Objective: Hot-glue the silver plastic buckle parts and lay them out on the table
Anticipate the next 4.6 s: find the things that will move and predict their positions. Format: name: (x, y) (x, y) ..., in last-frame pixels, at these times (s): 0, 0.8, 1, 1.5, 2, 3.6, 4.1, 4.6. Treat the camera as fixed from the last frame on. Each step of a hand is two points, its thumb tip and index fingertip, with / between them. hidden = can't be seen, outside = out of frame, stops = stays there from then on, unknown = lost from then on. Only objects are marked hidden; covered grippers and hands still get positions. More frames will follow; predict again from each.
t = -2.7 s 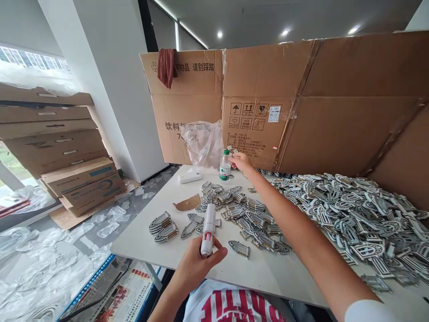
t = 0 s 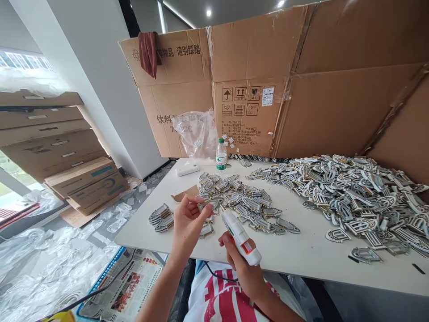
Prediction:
left hand: (213, 203)/(202, 204) (216, 209)/(207, 214) (216, 209)/(208, 214) (212, 209)/(208, 213) (212, 206)/(207, 209) (217, 208)/(213, 202) stops
right hand: (225, 233)/(222, 248) (228, 236)/(230, 247) (229, 237)/(231, 248) (226, 229)/(220, 236) (224, 230)/(221, 238) (225, 238)/(222, 246) (226, 236)/(224, 246) (227, 235)/(230, 248)

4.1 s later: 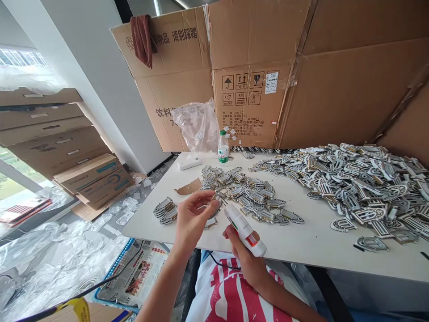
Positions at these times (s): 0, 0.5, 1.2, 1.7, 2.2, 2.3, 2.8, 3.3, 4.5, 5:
white hot glue gun: (244, 230) (246, 231) (246, 230) (243, 228) (257, 225) (262, 223) (268, 224) (267, 219) (248, 227) (250, 228)
silver arched buckle part: (217, 198) (220, 197) (225, 195) (222, 198) (221, 199) (227, 210) (233, 218) (226, 221) stops
left hand: (220, 200)/(216, 195) (221, 201)/(216, 195) (222, 202)/(217, 196) (218, 201)/(219, 196) (219, 202)/(218, 199) (224, 210)/(226, 208) (228, 214)/(231, 211) (238, 195)/(237, 189) (229, 199)/(217, 203) (227, 202)/(218, 205)
right hand: (229, 227)/(227, 236) (230, 226)/(233, 238) (231, 225)/(233, 240) (230, 223)/(225, 226) (240, 219)/(234, 221) (244, 217)/(239, 222) (250, 215)/(244, 226) (248, 212)/(243, 223) (232, 221)/(228, 233) (233, 223)/(232, 235)

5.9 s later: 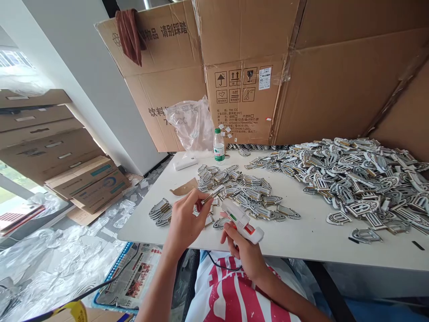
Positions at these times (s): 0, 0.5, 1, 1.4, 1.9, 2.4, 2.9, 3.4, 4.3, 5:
silver arched buckle part: (212, 195) (209, 190) (195, 189) (194, 189) (209, 196) (212, 203) (212, 204) (213, 205) (205, 197) (188, 197)
left hand: (211, 199)/(208, 204) (214, 194)/(208, 194) (203, 189)/(203, 187) (203, 189)/(196, 189) (214, 196)/(212, 194) (217, 200)/(214, 197) (218, 201)/(215, 198) (218, 202)/(215, 199) (210, 198)/(210, 195) (186, 198)/(188, 195)
right hand: (225, 220)/(225, 244) (224, 221)/(216, 221) (228, 219)/(221, 222) (225, 219)/(222, 231) (221, 222)/(219, 233) (221, 222)/(221, 234) (223, 223)/(226, 235) (224, 225)/(229, 237) (220, 223)/(220, 233) (227, 218)/(226, 225)

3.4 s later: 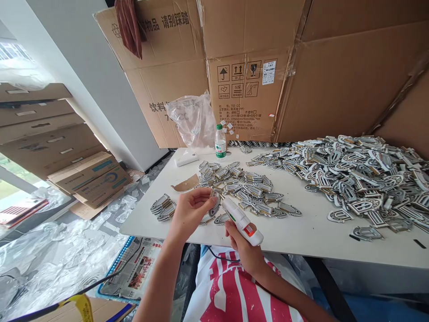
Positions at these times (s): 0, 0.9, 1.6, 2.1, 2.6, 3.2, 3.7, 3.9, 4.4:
white hot glue gun: (241, 221) (235, 218) (245, 214) (245, 214) (247, 214) (246, 214) (244, 214) (243, 216) (244, 219)
silver arched buckle part: (214, 200) (206, 192) (189, 193) (191, 203) hidden hidden hidden hidden hidden
silver arched buckle part: hidden hidden hidden hidden hidden (204, 174) (204, 171) (203, 180) (216, 193)
left hand: (220, 198)/(217, 195) (212, 194)/(212, 191) (187, 193)/(189, 191) (188, 203)/(192, 201) (193, 195)/(195, 194) (207, 176)/(205, 173) (205, 175)/(203, 173) (205, 182)/(203, 182) (219, 195)/(215, 194)
right hand: (225, 221)/(230, 233) (222, 218)/(221, 228) (229, 214)/(227, 221) (229, 214)/(228, 220) (230, 213)/(229, 218) (230, 212)/(229, 219) (228, 213)/(228, 221) (226, 216)/(226, 228) (228, 217)/(226, 230)

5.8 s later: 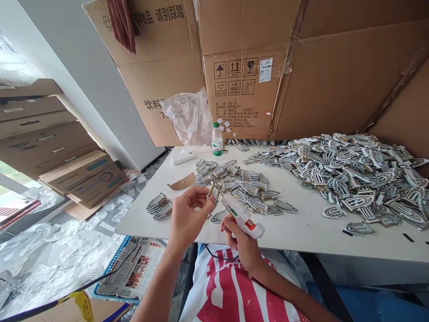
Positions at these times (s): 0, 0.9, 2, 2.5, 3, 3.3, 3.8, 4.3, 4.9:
white hot glue gun: (241, 216) (240, 212) (237, 219) (237, 218) (237, 217) (235, 216) (230, 212) (238, 210) (237, 209)
silver arched buckle part: (214, 193) (210, 193) (209, 189) (211, 193) (211, 194) (210, 193) (206, 191) (179, 189) (181, 195)
left hand: (216, 197)/(213, 196) (212, 194)/(215, 194) (212, 190)/(204, 183) (214, 195)/(210, 187) (214, 195)/(210, 188) (212, 195)/(209, 189) (207, 194)/(209, 188) (178, 189)/(180, 185) (181, 194)/(185, 191)
right hand: (224, 215)/(225, 232) (223, 217)/(220, 220) (222, 218)/(224, 231) unknown

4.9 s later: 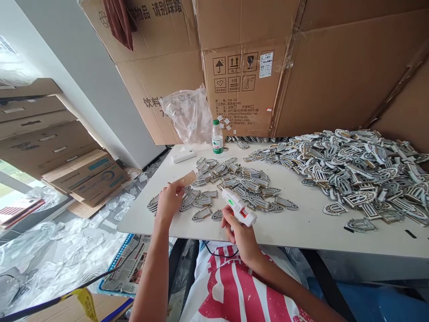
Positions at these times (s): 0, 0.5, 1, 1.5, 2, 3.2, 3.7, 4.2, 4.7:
white hot glue gun: (237, 207) (238, 207) (239, 206) (248, 205) (258, 202) (239, 215) stops
silver arched buckle part: hidden hidden (199, 179) (207, 182) (231, 202) (210, 187) stops
left hand: (182, 192)/(185, 189) (194, 182)/(195, 179) (200, 177)/(201, 178) (203, 186)/(204, 188) (226, 211)/(227, 211) (215, 191)/(212, 180) (215, 193)/(213, 181) (215, 196)/(213, 183) (210, 193)/(215, 184)
right hand: (223, 208)/(225, 216) (223, 208)/(225, 214) (224, 207)/(226, 215) (232, 203)/(230, 215) (236, 201)/(243, 223) (221, 214)/(220, 228) (223, 214)/(224, 231) (224, 215)/(226, 233) (225, 211)/(219, 219)

